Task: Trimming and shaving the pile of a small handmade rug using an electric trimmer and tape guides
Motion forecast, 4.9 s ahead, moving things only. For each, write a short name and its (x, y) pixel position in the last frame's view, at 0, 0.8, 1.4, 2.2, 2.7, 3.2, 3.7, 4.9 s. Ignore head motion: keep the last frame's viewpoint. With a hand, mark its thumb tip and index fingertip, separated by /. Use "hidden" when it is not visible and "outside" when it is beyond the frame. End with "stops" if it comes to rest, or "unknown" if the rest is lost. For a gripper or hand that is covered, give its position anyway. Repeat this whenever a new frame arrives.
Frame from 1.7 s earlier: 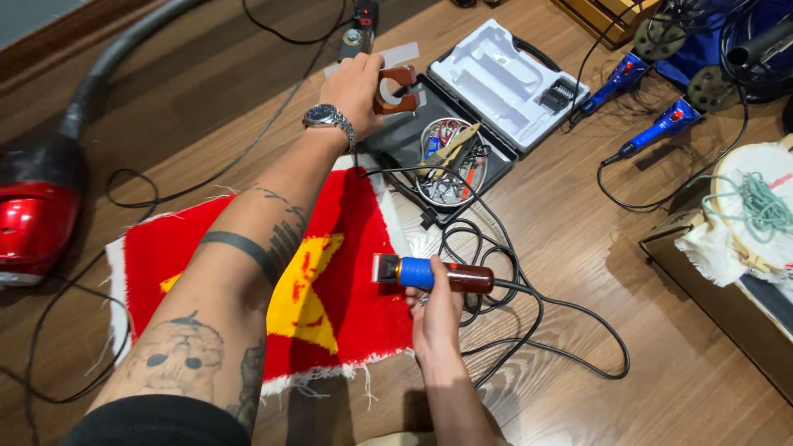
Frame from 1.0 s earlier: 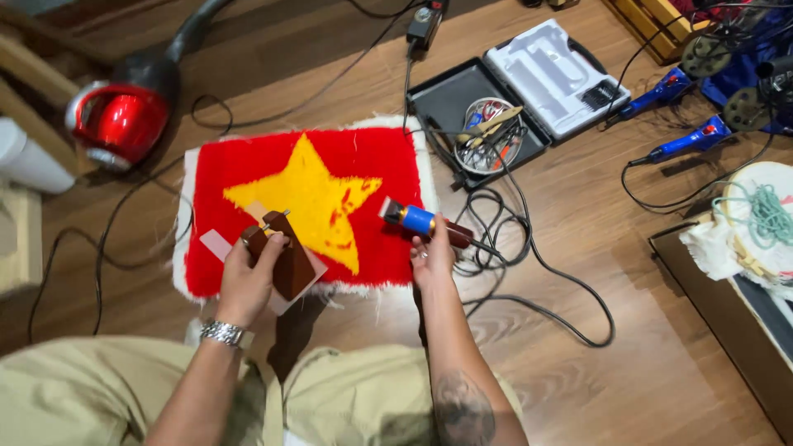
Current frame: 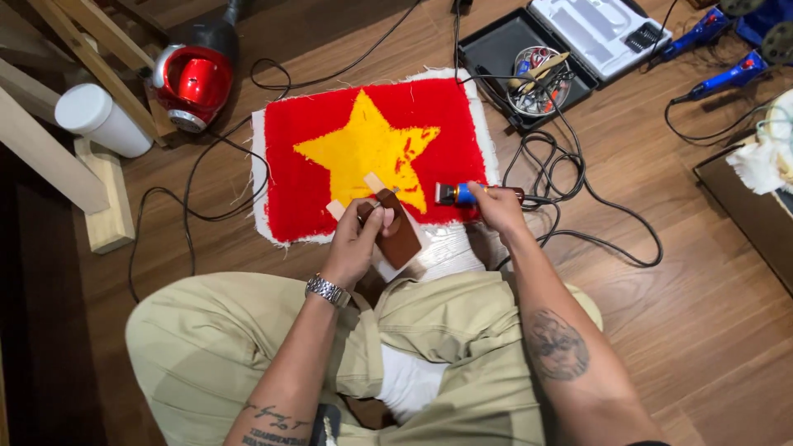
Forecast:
electric trimmer with blue band: (477, 195) (454, 186) stops
wooden trimmer guide with acrylic base: (392, 228) (359, 238) (357, 229) (351, 225) (352, 221) (353, 222) (361, 223) (374, 226)
long metal bolt: (415, 191) (330, 215) (326, 200) (312, 196) (316, 192) (310, 191) (323, 188) hidden
small metal wing nut: hidden (399, 213) (389, 199) (387, 199) (396, 196) (400, 198) (402, 202) hidden
left hand: (384, 209)/(388, 210) (356, 193)/(372, 216) (351, 193)/(367, 206) (347, 192)/(364, 205) (353, 188)/(369, 201) (354, 189)/(375, 203) (358, 194)/(377, 211) (386, 227)/(387, 224)
right hand: (468, 188)/(476, 209) (402, 225)/(403, 221) (394, 211)/(392, 191) (423, 161)/(392, 197) (448, 148)/(409, 172) (433, 166)/(405, 198) (400, 211)/(405, 184) (463, 247)/(464, 238)

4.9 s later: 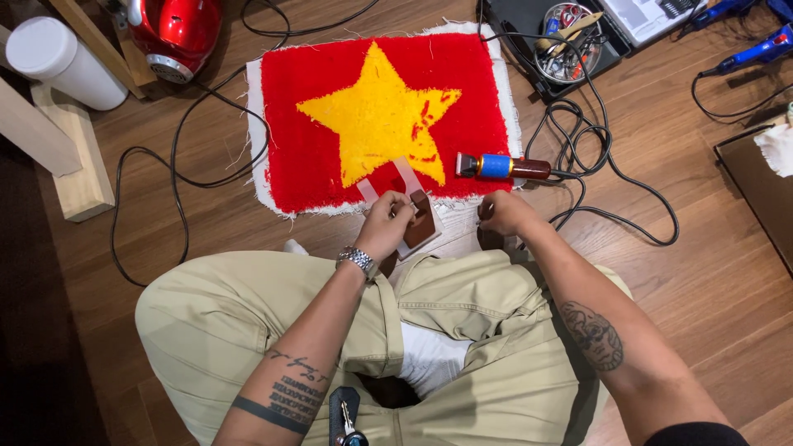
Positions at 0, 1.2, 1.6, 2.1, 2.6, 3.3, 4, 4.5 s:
electric trimmer with blue band: (503, 167) (503, 167) (503, 167) (503, 167) (505, 168) (440, 167) (387, 149) (396, 155)
wooden trimmer guide with acrylic base: (411, 216) (427, 219) (427, 217) (438, 219) (438, 219) (438, 219) (438, 219) (441, 213)
long metal bolt: hidden (402, 209) (402, 215) (392, 220) (383, 225) stops
left hand: (411, 211)/(411, 208) (397, 219)/(400, 208) (398, 225)/(394, 219) (359, 236)/(357, 237) (372, 227)/(371, 222) (438, 156)/(423, 165) (386, 142)/(364, 149) (397, 154)/(371, 158)
right hand: (482, 227)/(482, 218) (438, 208)/(438, 185) (437, 208)/(435, 197) (463, 194)/(459, 170) (537, 191)/(541, 165) (462, 207)/(470, 175) (464, 227)/(460, 230) (440, 231)/(463, 196)

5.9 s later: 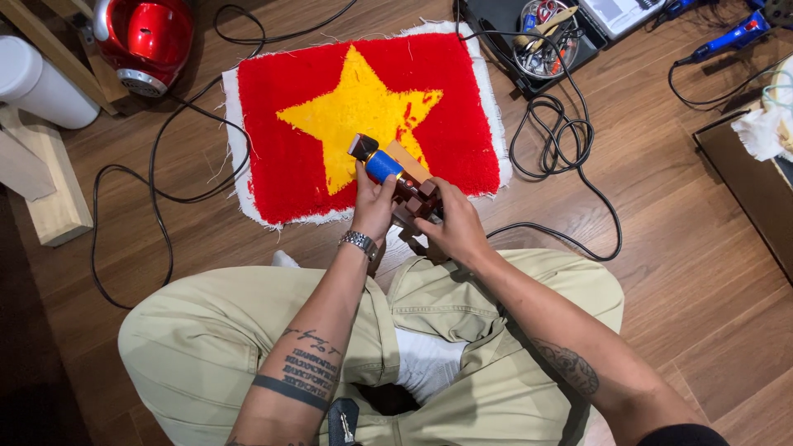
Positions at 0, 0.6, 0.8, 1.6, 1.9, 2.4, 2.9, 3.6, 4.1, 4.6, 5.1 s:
electric trimmer with blue band: (393, 175) (399, 181) (401, 185) (408, 189) (406, 189) (409, 192) (408, 187) (404, 198) (403, 199) (401, 196) (407, 199)
left hand: (393, 176)/(356, 163) (401, 178)/(348, 160) (400, 180)/(347, 164) (412, 209)/(405, 178) (408, 206)/(400, 179) (409, 209)/(401, 182) (418, 206)/(397, 192) (391, 186)/(394, 195) (407, 190)/(402, 202) (406, 187)/(404, 202) (404, 187)/(400, 208)
right hand: (418, 224)/(432, 180) (414, 224)/(429, 183) (420, 221)/(438, 196) (425, 218)/(433, 210) (426, 218)/(433, 222) (432, 215)/(440, 227) (434, 211)/(437, 221) (417, 230)/(436, 186) (418, 229)/(424, 186) (415, 228)/(419, 185) (427, 234)/(438, 208)

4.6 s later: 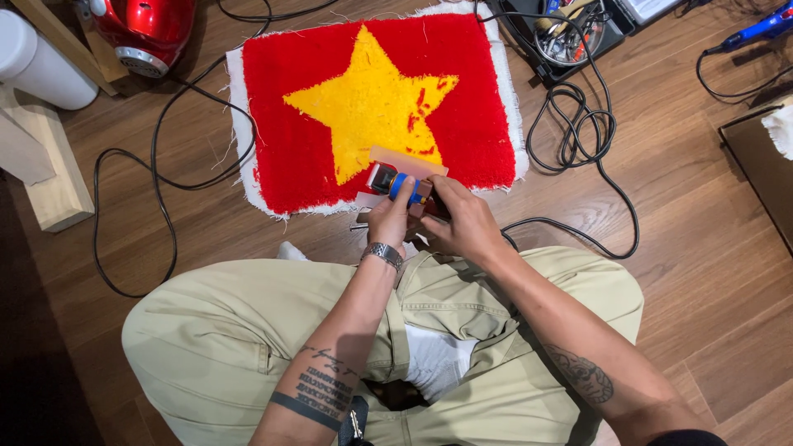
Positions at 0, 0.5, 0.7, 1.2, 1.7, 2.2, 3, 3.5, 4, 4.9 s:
electric trimmer with blue band: (410, 191) (416, 194) (416, 195) (415, 193) (417, 190) (415, 187) (418, 178) (425, 180) (412, 176) (481, 146)
wooden trimmer guide with acrylic base: (418, 196) (421, 197) (420, 197) (421, 196) (424, 195) (421, 193) (425, 186) (431, 189) (417, 187) (487, 154)
left hand: (415, 180)/(412, 195) (412, 180)/(408, 201) (409, 181)/(405, 201) (414, 181)/(409, 201) (417, 182)/(412, 199) (420, 175)/(416, 192) (406, 164)/(411, 180) (401, 189)/(400, 197) (389, 196)/(383, 197) (436, 184)/(415, 154)
right hand: (424, 224)/(430, 179) (437, 230)/(448, 202) (436, 226)/(446, 207) (427, 224)/(439, 181) (424, 220)/(437, 179) (425, 220)/(436, 175) (421, 208)/(442, 167) (430, 206)/(444, 182) (423, 200)/(439, 183) (496, 164)/(505, 144)

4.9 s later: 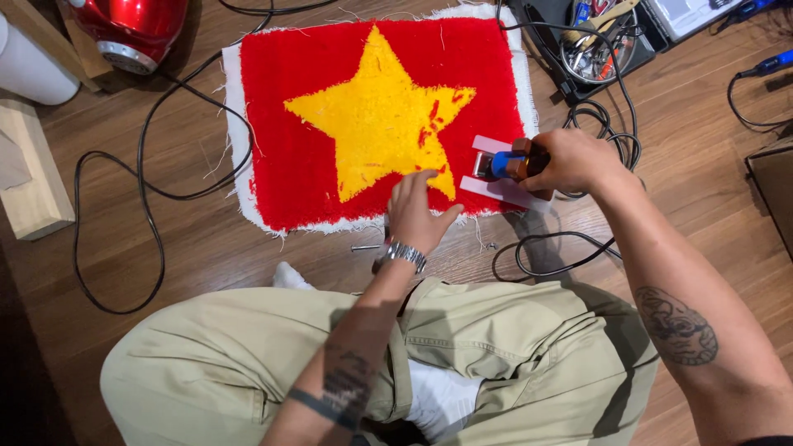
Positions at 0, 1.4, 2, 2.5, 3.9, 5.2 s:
left hand: (458, 206)/(435, 170) (471, 194)/(481, 139) (472, 194)/(482, 138) (476, 198)/(484, 139) (471, 197)/(477, 137) (467, 194)/(473, 141)
right hand: (528, 189)/(536, 163) (542, 183)/(551, 167) (540, 186)/(550, 159) (534, 181)/(554, 169) (548, 187)/(563, 166) (532, 181)/(550, 171)

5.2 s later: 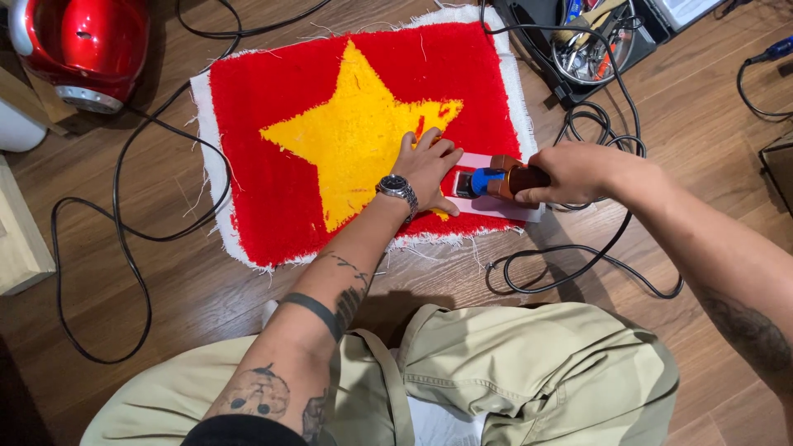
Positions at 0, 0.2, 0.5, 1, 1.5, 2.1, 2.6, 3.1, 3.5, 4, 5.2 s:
electric trimmer with blue band: (498, 182) (498, 181) (498, 180) (498, 181) (499, 181) (503, 182) (500, 180) (501, 180) (505, 175) (517, 172) (517, 172)
long metal bolt: hidden hidden hidden hidden hidden (373, 276) (373, 276) (373, 276) (373, 276) (387, 275) (522, 212)
small metal wing nut: (491, 264) (491, 264) (491, 264) (491, 264) (491, 264) (491, 264) (491, 264) (491, 264) (491, 264) hidden (516, 135)
left hand: (457, 210)/(460, 153) (456, 210)/(460, 153) (457, 210)/(460, 152) (456, 211)/(459, 152) (456, 211)/(460, 154) (455, 215)/(455, 152) (454, 212)/(455, 154) (454, 214)/(454, 154) (419, 214)/(413, 192) (369, 281)/(364, 269) (506, 227)/(500, 218)
right hand: (523, 199)/(543, 184) (523, 203)/(544, 178) (528, 201)/(544, 174) (522, 200)/(542, 182) (529, 203)/(546, 177) (532, 201)/(550, 176) (534, 197)/(544, 172) (537, 198)/(545, 173) (528, 189)/(538, 134) (486, 250)/(481, 243) (529, 135)/(520, 133)

